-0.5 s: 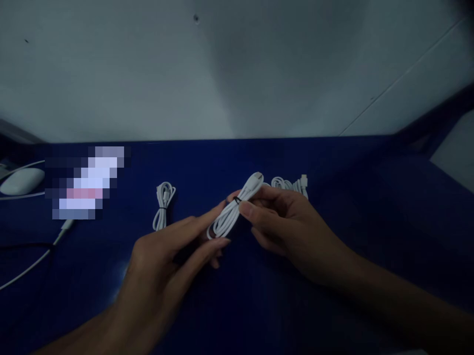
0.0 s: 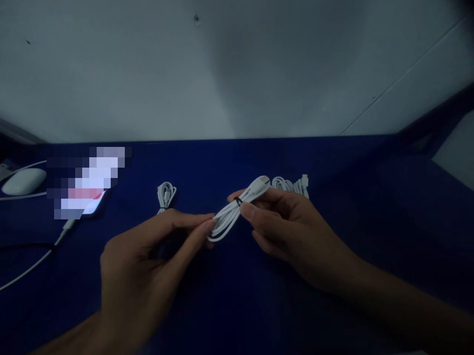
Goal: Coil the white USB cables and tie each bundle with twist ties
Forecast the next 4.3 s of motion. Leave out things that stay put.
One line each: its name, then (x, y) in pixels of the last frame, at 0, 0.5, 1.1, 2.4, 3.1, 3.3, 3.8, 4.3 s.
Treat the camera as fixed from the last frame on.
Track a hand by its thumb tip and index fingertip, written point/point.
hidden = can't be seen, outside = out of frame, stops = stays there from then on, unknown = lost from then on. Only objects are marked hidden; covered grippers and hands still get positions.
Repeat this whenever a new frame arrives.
coiled white USB cable with black twist tie: (238, 205) (235, 210) (231, 218) (237, 237) (239, 235) (240, 236) (238, 233) (242, 237)
left hand: (218, 222)/(220, 222) (220, 229)/(224, 227) (233, 241)/(234, 223) (248, 254)/(238, 277) (245, 248)/(244, 274) (246, 257)/(238, 281) (241, 254)/(238, 273) (244, 260)/(252, 275)
right hand: (238, 205)/(226, 205) (235, 214)/(229, 218) (227, 224)/(228, 225) (224, 265)/(229, 245) (229, 254)/(233, 246) (229, 254)/(233, 251) (228, 256)/(230, 242) (232, 265)/(239, 246)

